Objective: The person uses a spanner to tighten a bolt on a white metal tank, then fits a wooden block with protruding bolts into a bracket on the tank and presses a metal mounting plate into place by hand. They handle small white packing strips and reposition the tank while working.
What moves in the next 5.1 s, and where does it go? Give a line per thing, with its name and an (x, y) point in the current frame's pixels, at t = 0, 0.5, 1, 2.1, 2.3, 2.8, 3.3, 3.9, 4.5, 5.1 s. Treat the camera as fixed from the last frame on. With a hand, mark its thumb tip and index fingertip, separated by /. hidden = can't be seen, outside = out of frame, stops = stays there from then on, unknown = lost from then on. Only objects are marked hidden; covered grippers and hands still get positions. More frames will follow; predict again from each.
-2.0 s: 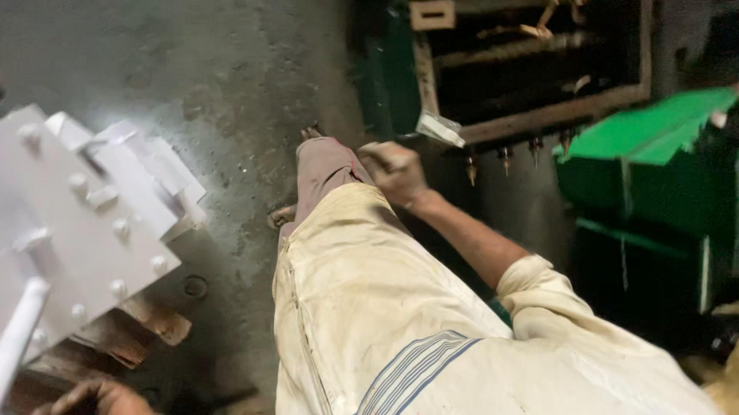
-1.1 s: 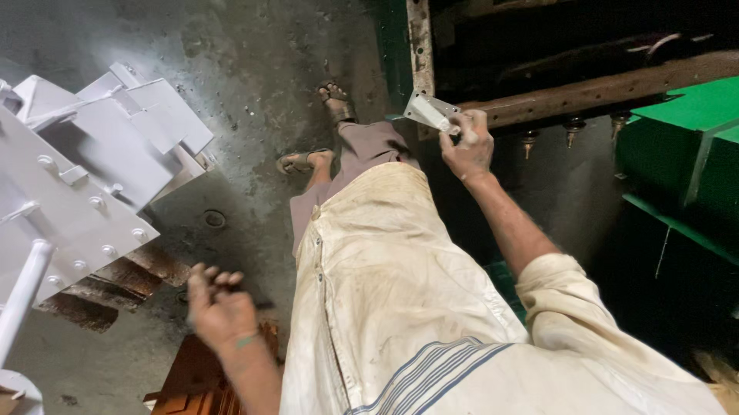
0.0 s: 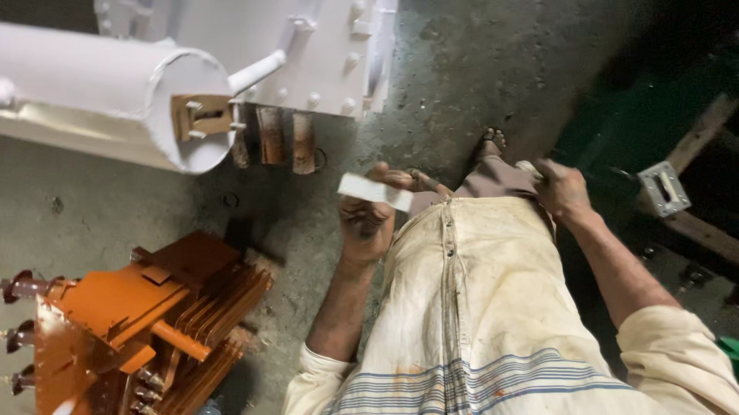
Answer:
clear rectangular sight-glass strip: (375, 191) (422, 216) (487, 206) (566, 191) (567, 198) (568, 191) (582, 190) (541, 183) (458, 168) (397, 116)
white backing paper strip: hidden hidden hidden hidden hidden (541, 197) (541, 193) (510, 198) (632, 45) hidden
left hand: (387, 214)/(387, 174) (444, 231)/(432, 197) (456, 203)/(495, 202) (525, 224)/(545, 193) (529, 232)/(548, 207) (523, 223)/(530, 192) (541, 221)/(543, 191) (503, 216)/(496, 186) (440, 197)/(461, 166) (418, 134)/(425, 108)
right hand: (526, 180)/(530, 157) (464, 225)/(470, 176) (516, 184)/(484, 187) (553, 205)/(532, 190) (554, 204)/(535, 203) (557, 211)/(543, 198) (553, 207)/(570, 212) (538, 191)/(546, 193) (628, 67)/(627, 50) (458, 74)/(446, 59)

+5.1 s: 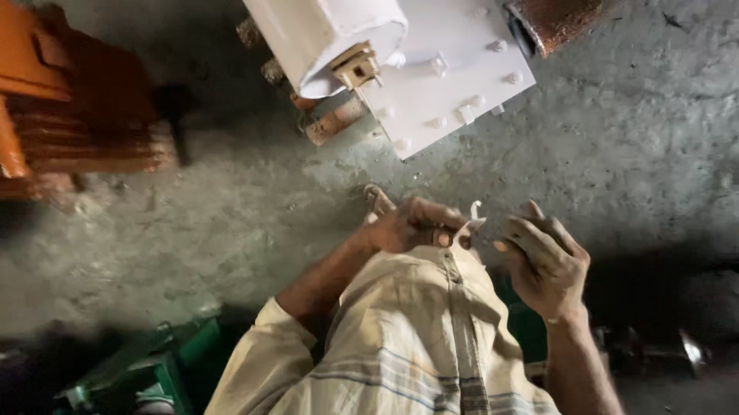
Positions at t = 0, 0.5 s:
clear rectangular sight-glass strip: (464, 231) (423, 160)
left hand: (452, 243)/(469, 233) (411, 177)/(430, 153)
right hand: (506, 240)/(512, 228) (442, 142)/(438, 131)

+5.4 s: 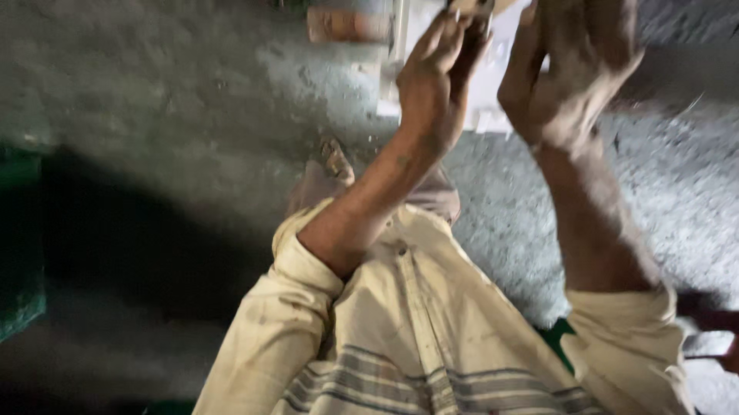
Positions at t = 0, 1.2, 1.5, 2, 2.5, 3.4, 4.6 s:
brown slotted cork gasket: (473, 6) (495, 8) (500, 12) (490, 17) (490, 7) (418, 54) outside
left hand: (450, 30)/(463, 13) (451, 47)/(463, 26) (453, 54)/(466, 32) (446, 55)/(458, 33) (441, 41)/(467, 31) (398, 77)/(401, 61) (406, 44)/(415, 33)
right hand: (546, 11)/outside (544, 36)/outside (544, 39)/outside (542, 38)/outside (485, 107)/(501, 91) (447, 99)/(463, 83) (348, 150)/(362, 147)

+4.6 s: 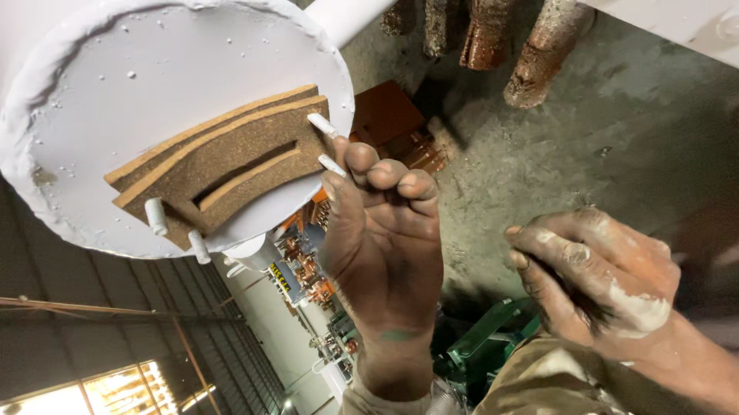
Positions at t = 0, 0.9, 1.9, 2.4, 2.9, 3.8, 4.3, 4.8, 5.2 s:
brown slotted cork gasket: (231, 173) (260, 154) (285, 212) (298, 243) (312, 220) (263, 240) (191, 171) (41, 231) (53, 220)
left hand: (331, 182)/(340, 149) (327, 172)/(366, 136) (515, 226)/(551, 212) (426, 218)/(437, 195) (447, 211)/(423, 178) (366, 202)/(409, 187) (284, 206)/(320, 191) (176, 235)/(181, 179) (154, 223)/(161, 177)
right hand: (515, 245)/(517, 231) (324, 126)/(301, 89) (416, 142)/(475, 82) (318, 91)/(296, 76) (344, 69)/(324, 57) (241, 118)/(290, 135) (222, 162)/(252, 116) (34, 183)/(59, 171) (60, 157)/(84, 128)

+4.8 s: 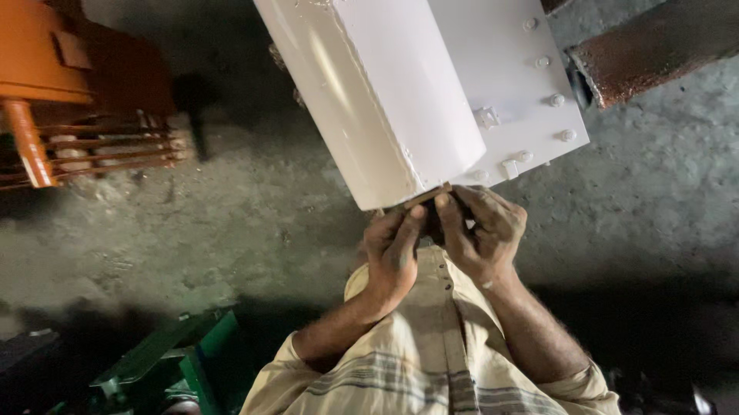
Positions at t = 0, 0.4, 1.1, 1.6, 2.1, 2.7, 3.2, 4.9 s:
brown slotted cork gasket: (420, 198) (419, 195) (424, 198) (422, 187) (422, 187) (442, 195) hidden hidden
left hand: (417, 213)/(435, 200) (413, 205)/(434, 198) (407, 209)/(430, 209) (384, 203)/(402, 193) (400, 248)/(382, 235) (334, 268)/(358, 262) (393, 270)/(433, 267) (478, 320)/(534, 325)
right hand: (445, 193)/(448, 194) (445, 188)/(446, 183) (442, 195)/(440, 210) (456, 184)/(441, 194) (422, 201)/(434, 186) (424, 190)/(460, 190) unknown

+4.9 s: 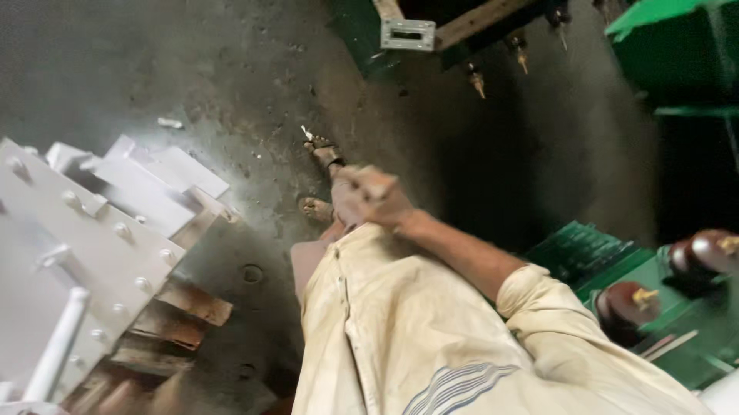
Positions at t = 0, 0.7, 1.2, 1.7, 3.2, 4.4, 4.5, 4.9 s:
slotted metal mounting plate: (408, 35) (411, 33) (334, 195) (220, 317) (32, 413) (53, 398) (50, 385) outside
left hand: (185, 353)/(124, 347) (365, 270)/(326, 247) (328, 240)/(299, 221) (272, 332)/(235, 315) (137, 374)/(122, 343) (188, 414)/(180, 391) (176, 408)/(173, 382) (133, 380)/(129, 356)
right hand: (353, 196)/(345, 172) (414, 57)/(405, 18) (329, 143)/(347, 178) (223, 222)/(261, 254) (127, 359)/(85, 321) (101, 384)/(90, 395) (107, 360)/(106, 362) (130, 379)/(101, 329)

